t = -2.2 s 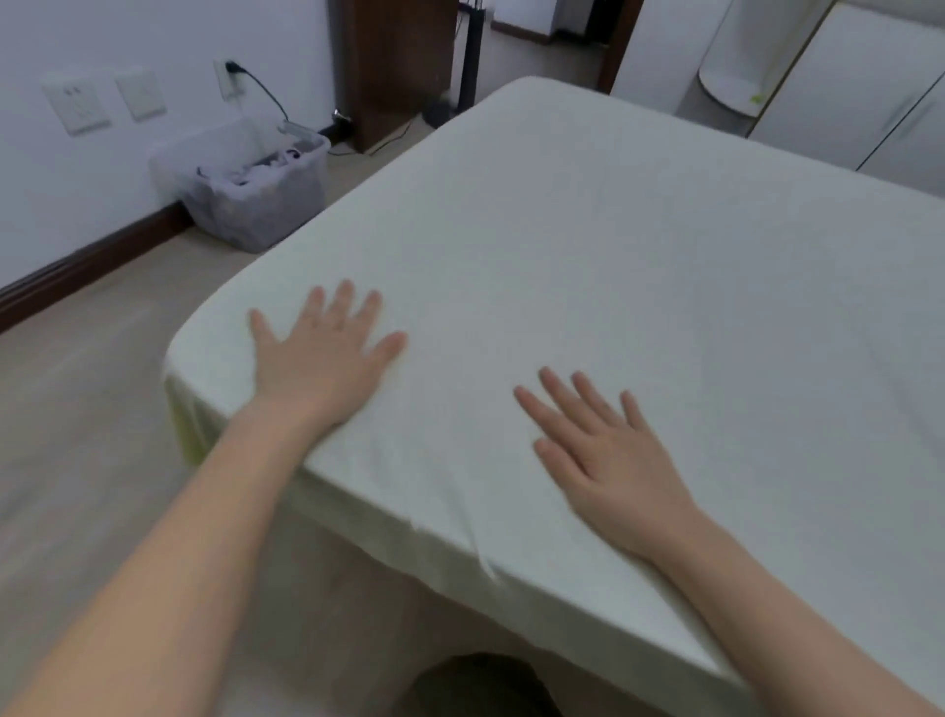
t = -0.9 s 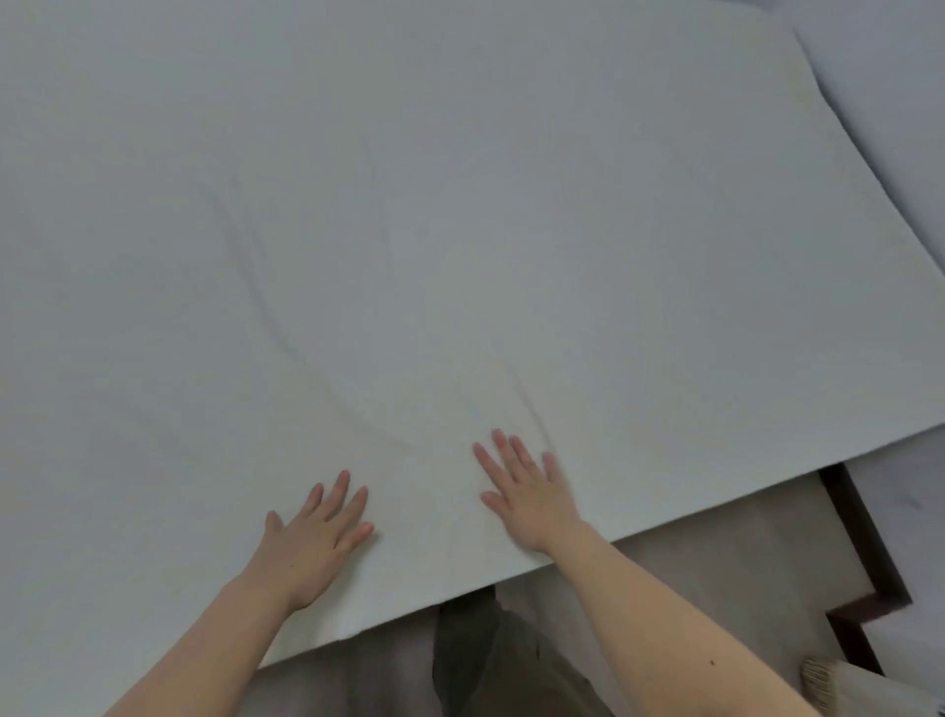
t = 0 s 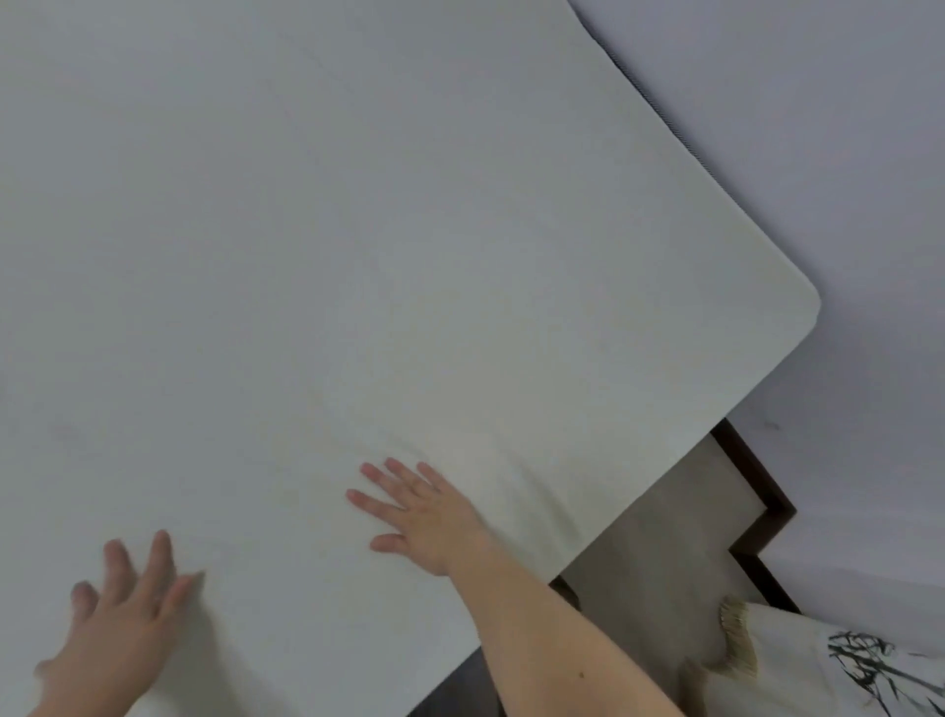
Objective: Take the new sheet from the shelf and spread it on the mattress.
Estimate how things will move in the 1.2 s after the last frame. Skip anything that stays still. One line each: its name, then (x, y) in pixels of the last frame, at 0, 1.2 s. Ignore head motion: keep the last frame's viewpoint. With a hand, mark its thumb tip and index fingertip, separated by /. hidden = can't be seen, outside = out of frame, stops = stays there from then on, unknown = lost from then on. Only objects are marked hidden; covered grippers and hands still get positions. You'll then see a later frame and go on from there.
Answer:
left hand: (188, 572)/(164, 535) (398, 368)/(352, 358)
right hand: (376, 531)/(357, 484) (521, 343)/(493, 318)

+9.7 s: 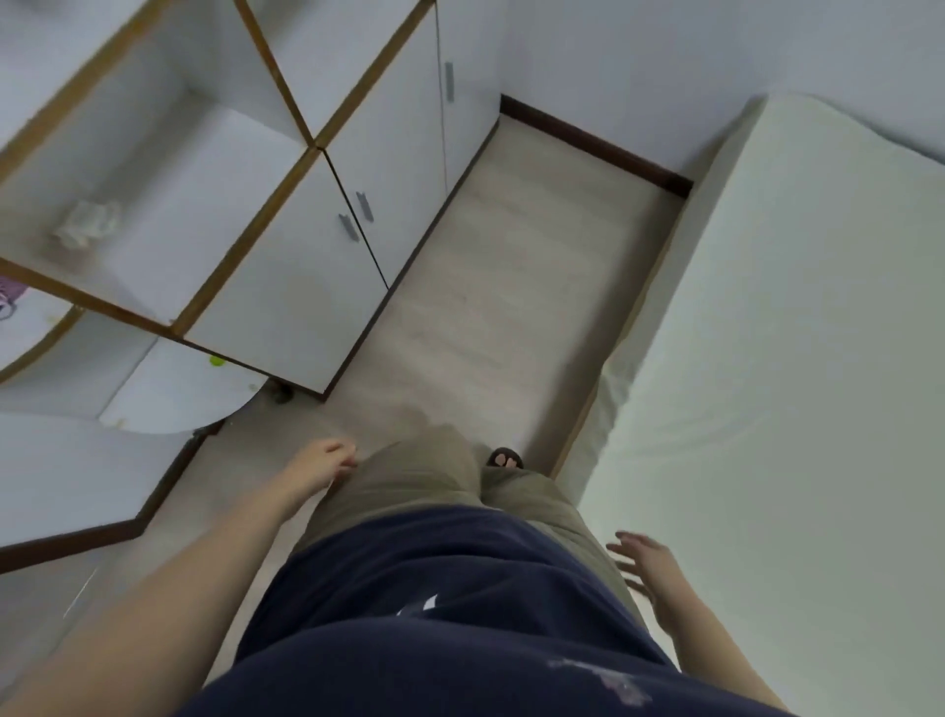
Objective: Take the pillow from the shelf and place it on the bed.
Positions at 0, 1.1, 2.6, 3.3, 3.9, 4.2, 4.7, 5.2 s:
left hand: (355, 447)/(361, 458) (270, 34)/(279, 28) unknown
right hand: (619, 546)/(608, 543) (449, 102)/(436, 105) outside outside outside outside outside outside

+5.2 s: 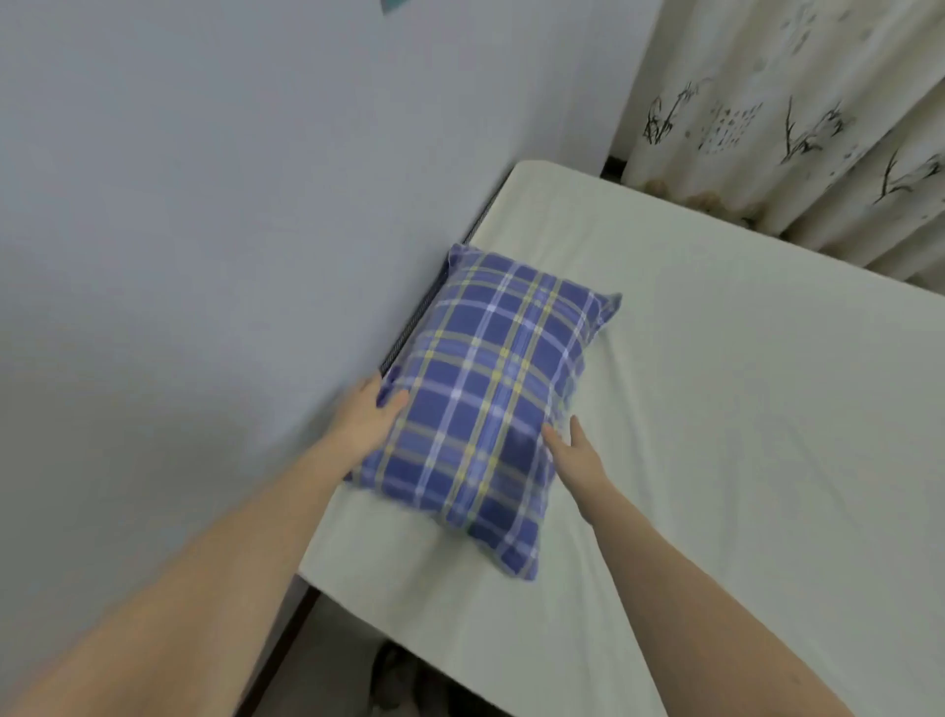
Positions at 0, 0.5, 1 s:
blue plaid pillow: (480, 392) (466, 372) (462, 361)
left hand: (403, 393)/(381, 376) (426, 349)/(421, 351) (419, 372)/(405, 339)
right hand: (543, 421)/(574, 413) (516, 370)/(545, 359) (466, 401)/(497, 379)

